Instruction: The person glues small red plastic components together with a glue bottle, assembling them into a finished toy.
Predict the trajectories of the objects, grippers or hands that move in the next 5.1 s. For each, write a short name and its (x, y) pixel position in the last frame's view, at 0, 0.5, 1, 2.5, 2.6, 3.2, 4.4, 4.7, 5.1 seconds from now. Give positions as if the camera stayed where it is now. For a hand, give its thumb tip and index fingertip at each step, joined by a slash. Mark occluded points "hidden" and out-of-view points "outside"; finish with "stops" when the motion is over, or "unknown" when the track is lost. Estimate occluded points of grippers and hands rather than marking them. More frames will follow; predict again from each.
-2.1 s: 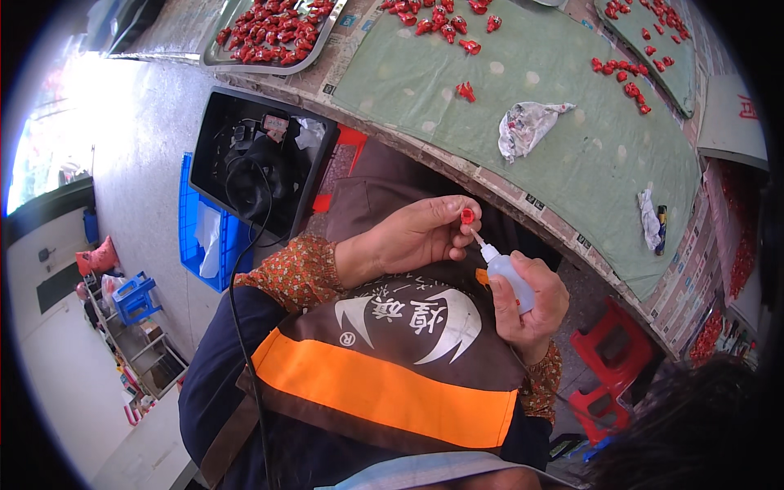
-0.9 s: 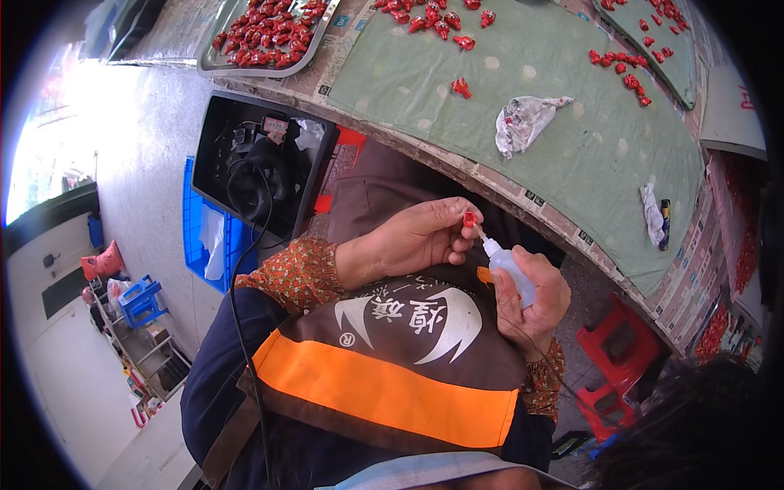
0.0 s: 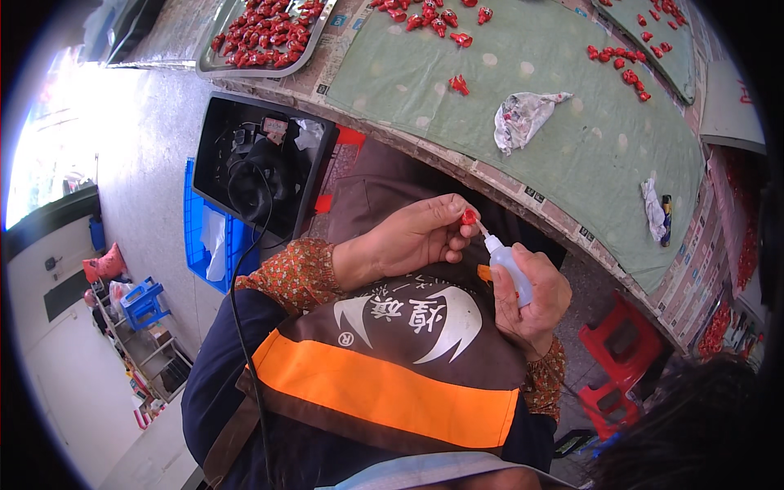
white plastic glue bottle: (510, 272) (510, 276) (507, 277) (570, 178) (572, 173) (575, 155) stops
red plastic toy body: (469, 217) (467, 216) (468, 215) (463, 196) (464, 195) (471, 195) (486, 199) (486, 209) (482, 214)
small red plastic toy part: (644, 96) (644, 96) (644, 96) (644, 96) (644, 96) (644, 96) (498, 205) (486, 213) (483, 218)
left hand: (456, 200)/(474, 216) (456, 199)/(467, 211) (458, 203)/(471, 203) (447, 179)/(466, 185) (448, 178)/(467, 184) (457, 179)/(473, 183) (468, 181)/(485, 190) (470, 191)/(478, 198) (470, 201)/(470, 208)
right hand: (492, 264)/(518, 245) (494, 268)/(520, 248) (492, 270)/(516, 250) (561, 176)/(577, 156) (561, 173)/(575, 153) (654, 110)/(655, 98) (505, 219)/(514, 206) (495, 223)/(503, 209) (490, 226)/(496, 216)

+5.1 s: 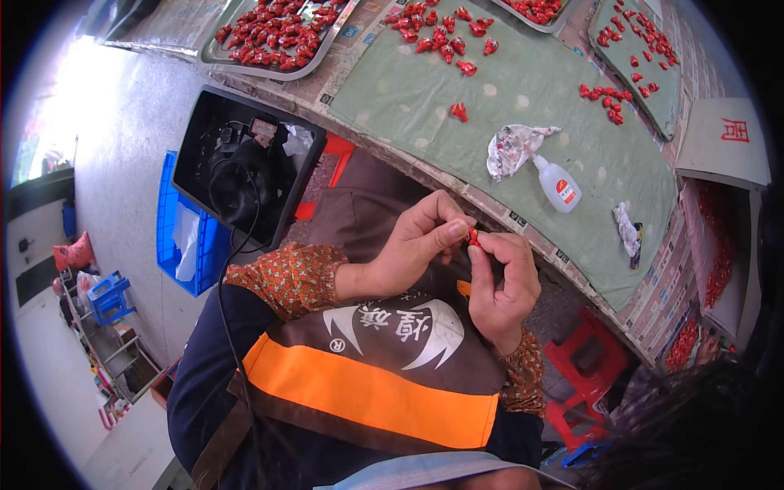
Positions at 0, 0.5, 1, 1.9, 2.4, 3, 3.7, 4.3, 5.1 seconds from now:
red plastic toy body: (470, 234) (473, 236) (469, 240) (451, 267) (450, 272) (451, 273) (454, 272) (455, 271) (458, 258)
small red plastic toy part: (474, 238) (476, 239) (473, 242) (457, 270) (455, 274) (456, 274) (459, 273) (460, 273) (468, 266)
left hand: (460, 221)/(458, 227) (465, 223)/(461, 232) (460, 229)/(456, 233) (446, 263)/(445, 255) (445, 270)/(439, 261) (446, 270)/(441, 262) (450, 268)/(442, 261) (451, 267)/(444, 261) (447, 261)/(461, 250)
right hand: (477, 245)/(485, 237) (479, 246)/(487, 237) (475, 250)/(482, 241) (453, 275)/(465, 268) (452, 276)/(464, 272) (454, 276)/(466, 273) (459, 275)/(468, 274) (459, 275)/(470, 272) (458, 270)/(474, 258)

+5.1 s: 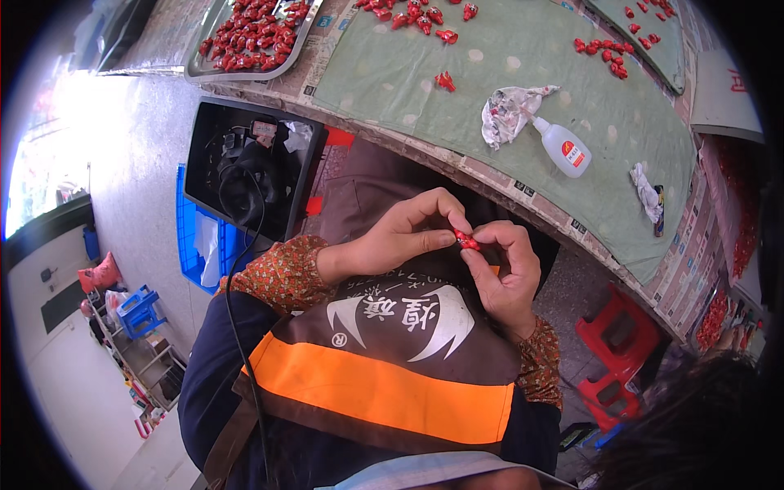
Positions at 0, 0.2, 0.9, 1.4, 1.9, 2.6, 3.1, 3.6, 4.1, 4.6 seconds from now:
white plastic glue bottle: (565, 148) (565, 148) (565, 148) (565, 148) (565, 148) (565, 148) (548, 137) (567, 171) (558, 179) (552, 236)
red plastic toy body: (463, 238) (462, 235) (475, 230) (349, 5) hidden hidden hidden hidden hidden hidden
small red plastic toy part: (473, 245) (471, 242) (487, 232) (358, 5) hidden hidden hidden hidden hidden hidden
red plastic toy body: (445, 82) (445, 82) (445, 82) (445, 82) (445, 82) (445, 82) (464, 99) (483, 117) (501, 136) (473, 168)
crumpled stained white tissue: (510, 113) (510, 113) (510, 113) (510, 113) (510, 113) (510, 113) (510, 113) (530, 109) (516, 103) (516, 103)
left hand: (452, 241)/(465, 228) (454, 243)/(465, 228) (469, 239)/(474, 219) (342, 15)/(340, 11) outside (454, 89)/(444, 75) (451, 98)/(449, 83) (453, 117)/(469, 98) (490, 132)/(502, 132) (458, 151)/(484, 158)
right hand: (466, 250)/(481, 236) (467, 248)/(479, 236) (483, 236)/(491, 227) (530, 210)/(526, 202) (527, 216)/(523, 210) (581, 188)/(594, 168) (546, 154)/(565, 121) (555, 174)/(574, 147) (544, 176)/(559, 151) (534, 234)/(565, 208)

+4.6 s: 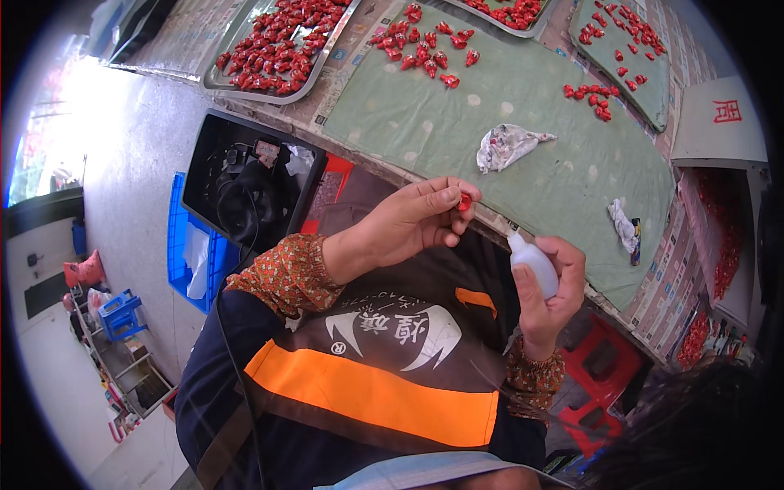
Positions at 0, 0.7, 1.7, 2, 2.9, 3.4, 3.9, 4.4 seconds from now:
white plastic glue bottle: (533, 265) (492, 293) (490, 288) (491, 287) (489, 289) (489, 290) (512, 275) (535, 200)
red plastic toy body: (464, 202) (450, 234) (451, 240) (452, 237) (449, 232) (446, 233) (445, 226) (443, 223)
left hand: (453, 187)/(475, 194) (440, 225)/(458, 227) (439, 229)/(457, 231) (440, 229)/(453, 232) (441, 232)/(448, 222) (440, 237)/(445, 223) (434, 224)/(444, 217) (433, 212)/(446, 216)
right hand: (516, 262)/(546, 240) (471, 287)/(494, 269) (471, 282)/(492, 264) (474, 280)/(494, 265) (471, 282)/(493, 264) (471, 284)/(491, 267) (495, 271)/(518, 254) (523, 197)/(539, 178)

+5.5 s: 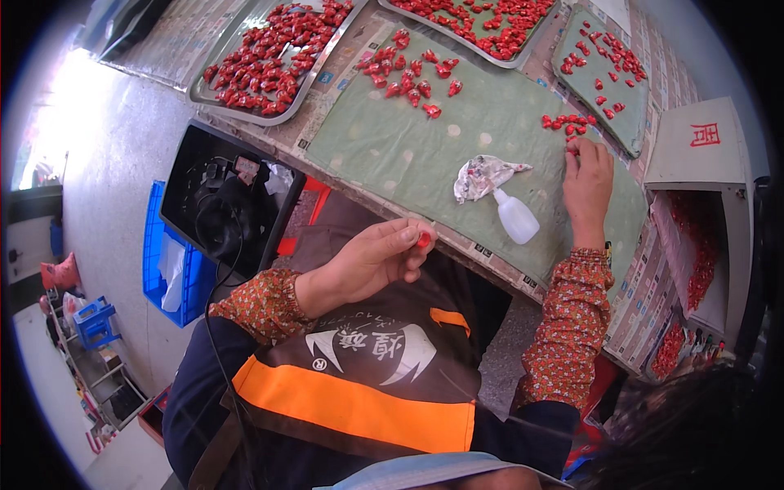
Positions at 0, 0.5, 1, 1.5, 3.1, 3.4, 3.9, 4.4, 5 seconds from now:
red plastic toy body: (424, 240) (429, 248) (435, 262) (432, 265) (424, 299) stops
small red plastic toy part: (571, 138) (547, 202) (441, 271) (431, 274) (429, 301) stops
left hand: (413, 229)/(432, 237) (415, 240)/(430, 242) (422, 255)/(433, 252) (422, 261)/(428, 257) (417, 300)/(419, 291) (417, 302)/(414, 293) stops
right hand: (572, 153)/(575, 144) (553, 210)/(557, 202) (450, 278)/(458, 270) (438, 278)/(447, 271) (432, 300)/(442, 300) unknown

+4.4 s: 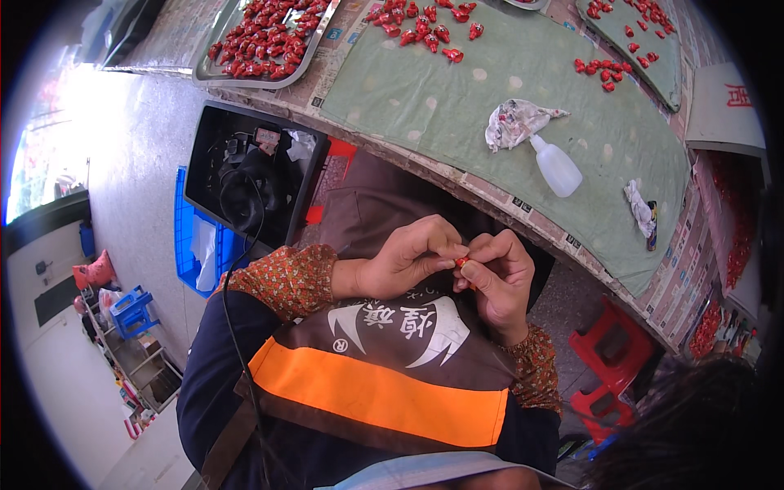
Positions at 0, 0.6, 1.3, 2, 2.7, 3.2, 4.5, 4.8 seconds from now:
white plastic glue bottle: (557, 169) (557, 169) (557, 169) (557, 169) (557, 169) (551, 164) (511, 280) (505, 280)
red plastic toy body: (459, 261) (460, 260) (468, 244) (291, 4) hidden hidden hidden hidden
small red plastic toy part: (464, 262) (464, 261) (474, 246) hidden hidden hidden hidden hidden
left hand: (454, 265)/(443, 256) (454, 264)/(444, 255) (459, 247)/(465, 237) (286, 7)/(286, 7) (405, 13)/outside (405, 22)/(389, 9) (451, 197)/(472, 207) (452, 199)/(468, 212)
right hand: (467, 262)/(478, 262) (466, 262)/(479, 259) (477, 246)/(488, 240) (500, 192)/(494, 188) (557, 195)/(564, 181) (549, 173)/(565, 143) (492, 278)/(518, 253) (489, 273)/(514, 253)

